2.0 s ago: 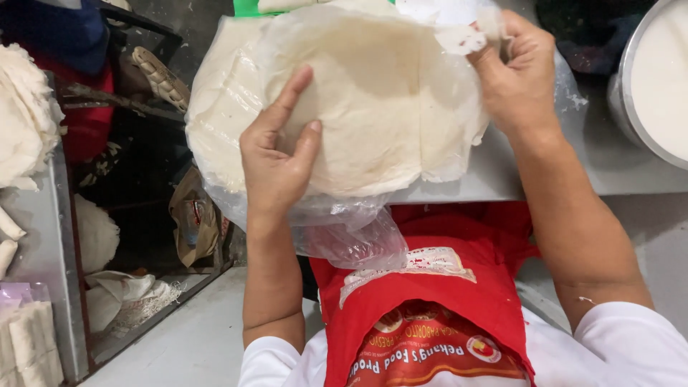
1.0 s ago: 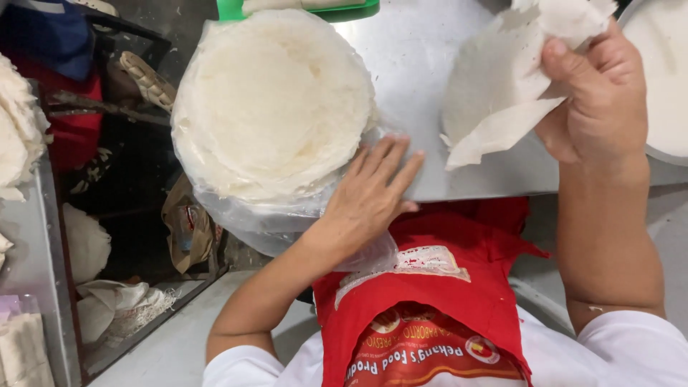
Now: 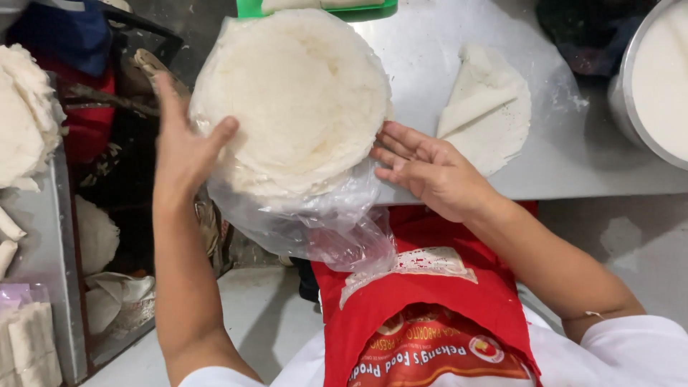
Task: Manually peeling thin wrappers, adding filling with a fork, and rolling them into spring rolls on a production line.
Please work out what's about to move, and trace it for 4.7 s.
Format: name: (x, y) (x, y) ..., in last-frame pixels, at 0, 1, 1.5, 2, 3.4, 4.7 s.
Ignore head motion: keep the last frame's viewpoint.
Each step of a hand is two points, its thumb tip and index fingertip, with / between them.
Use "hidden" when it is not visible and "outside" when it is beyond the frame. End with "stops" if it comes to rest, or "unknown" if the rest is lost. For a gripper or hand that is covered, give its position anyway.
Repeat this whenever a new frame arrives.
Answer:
single thin spring roll wrapper: (486, 110) (486, 110) (486, 110) (486, 110) (487, 132) (459, 124)
small stack of round wrappers: (295, 95) (303, 94) (308, 86) (310, 88) (310, 88) (304, 62)
large wrapper stack in clear plastic bag: (292, 145) (297, 144) (306, 138) (301, 133) (301, 133) (288, 117)
left hand: (229, 115)/(158, 71) (253, 104)/(204, 67) (261, 91)/(217, 55) (300, 185)/(346, 152) (455, 178)/(505, 120) (366, 120)/(373, 104)
right hand: (393, 173)/(382, 121) (350, 192)/(350, 172) (476, 165)/(475, 155) (396, 186)/(396, 189) (530, 146)/(501, 143) (440, 200)/(439, 179)

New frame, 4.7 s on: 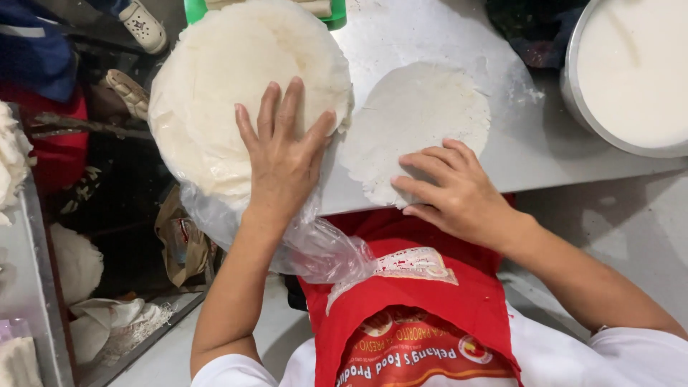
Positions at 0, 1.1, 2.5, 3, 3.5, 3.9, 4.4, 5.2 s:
single thin spring roll wrapper: (417, 129) (403, 147) (418, 151) (418, 151) (418, 151) (421, 143) (414, 152) (414, 159)
metal fork: hidden hidden hidden hidden (576, 3) (457, 173) (430, 177) (466, 107)
portion of brown filling: hidden hidden hidden hidden (531, 3) (418, 172) (406, 179) (409, 181)
left hand: (329, 130)/(332, 115) (413, 198)/(416, 208) (404, 206)/(403, 204) (405, 205)/(404, 203) (390, 192)/(400, 208) (409, 171)/(399, 175) (394, 202)/(397, 208) (392, 202)/(397, 209)
right hand: (407, 204)/(403, 184) (386, 164)/(383, 104) unknown

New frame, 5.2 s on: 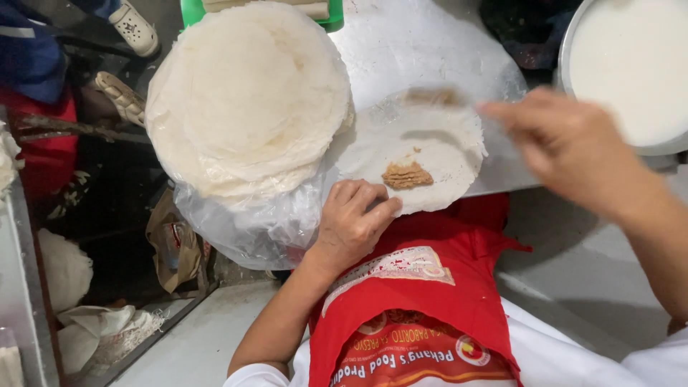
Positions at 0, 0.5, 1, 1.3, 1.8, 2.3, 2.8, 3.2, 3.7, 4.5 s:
single thin spring roll wrapper: (412, 154) (426, 136) (410, 126) (414, 137) (410, 128) (405, 127) (388, 128) (400, 133) (401, 130) (401, 124)
left hand: (390, 196)/(395, 203) (404, 165)/(397, 168) (409, 155)/(412, 145) (411, 178)/(411, 168) (414, 161)/(414, 156) (405, 161)/(417, 161) (361, 165)/(373, 162) (403, 166)/(407, 155) (398, 145)/(390, 144) (393, 132)/(388, 134)
right hand: (516, 132)/(483, 108) (632, 3)/(630, 28) (420, 161)/(415, 151) (420, 178)/(417, 174) (431, 143)/(427, 149) (436, 151)/(419, 150) (413, 164)/(391, 161) (418, 163)/(409, 148) (411, 152)/(413, 147) (410, 134)/(410, 134)

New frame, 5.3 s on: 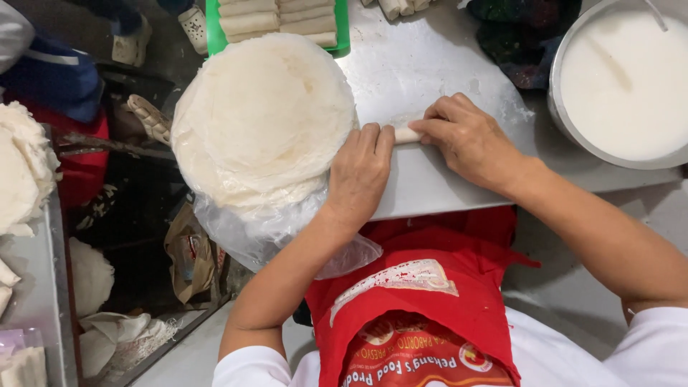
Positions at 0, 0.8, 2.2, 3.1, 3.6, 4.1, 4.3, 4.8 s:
single thin spring roll wrapper: (404, 132) (404, 113) (405, 5) hidden hidden hidden hidden hidden
small stack of round wrappers: (269, 110) (269, 110) (269, 110) (272, 107) (270, 106) (272, 125) stops
large wrapper stack in clear plastic bag: (262, 153) (262, 153) (262, 153) (267, 154) (265, 154) (262, 172) (251, 151) (251, 151)
left hand: (380, 142)/(383, 134) (370, 121)/(382, 122) (243, 119)/(237, 104) (210, 108)/(179, 88) (197, 100)/(182, 90) (212, 116)/(191, 103) (190, 125)/(171, 110) (210, 173)/(192, 156)
right hand: (423, 132)/(417, 130) (423, 114)/(410, 98) (431, 1)/(424, 5) unknown

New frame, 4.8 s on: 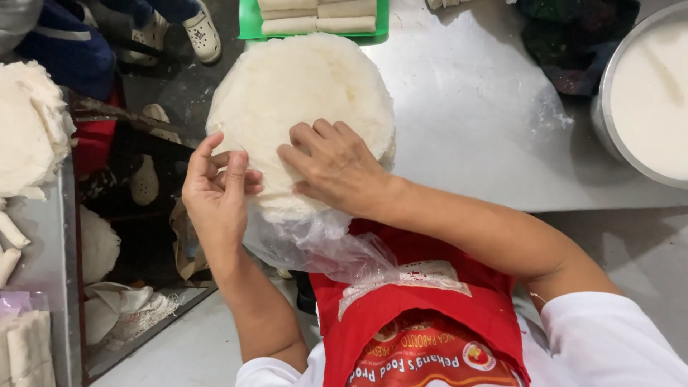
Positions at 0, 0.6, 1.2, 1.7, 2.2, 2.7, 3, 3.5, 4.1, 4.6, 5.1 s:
small stack of round wrappers: (303, 110) (329, 130) (397, 129) (403, 149) (430, 156) (438, 179) (420, 176) (385, 141) (336, 121) (363, 118) (372, 109)
left hand: (238, 154)/(220, 134) (224, 181)/(275, 113) (360, 151)/(369, 172) (450, 172)/(394, 106) (477, 174)/(448, 109) (477, 179)/(471, 161) (472, 161)/(429, 191) (360, 105)/(377, 93) (295, 142)/(294, 139) (333, 168)/(313, 139) (332, 164)/(349, 143)
right hand: (302, 181)/(294, 156) (399, 160)/(373, 173) (389, 166)/(377, 140) (397, 174)/(397, 113) (399, 198)/(399, 167) (386, 192)/(390, 170) (371, 182)/(378, 165) (392, 182)/(387, 127) (377, 118)/(369, 115) (348, 168)/(352, 154) (370, 161)/(372, 153)

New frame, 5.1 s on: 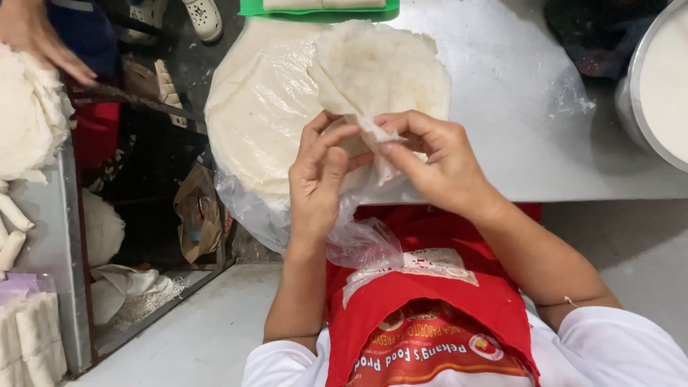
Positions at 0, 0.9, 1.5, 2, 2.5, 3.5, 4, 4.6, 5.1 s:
small stack of round wrappers: (382, 91) (399, 99) (417, 127) (417, 95) (444, 88) (496, 63) (588, 63) (401, 107) (404, 101)
thin bunch of round wrappers: hidden hidden hidden (335, 93) (329, 106) (318, 106) (298, 102) (285, 99) (285, 99)
left hand: (339, 150)/(357, 127) (362, 135)/(357, 138) (398, 140)/(402, 130) (354, 101)/(308, 51) (318, 109)/(308, 81) (266, 67)/(258, 79) (247, 100)/(253, 73) (365, 175)/(332, 113) (366, 172)/(319, 105)
right hand: (379, 147)/(381, 139) (402, 134)/(405, 129) (406, 172)/(421, 83) (439, 112)/(433, 108) (474, 130)/(470, 98) (537, 83)/(559, 47) (576, 99)/(627, 62) (405, 157)/(398, 134) (388, 169)/(384, 164)

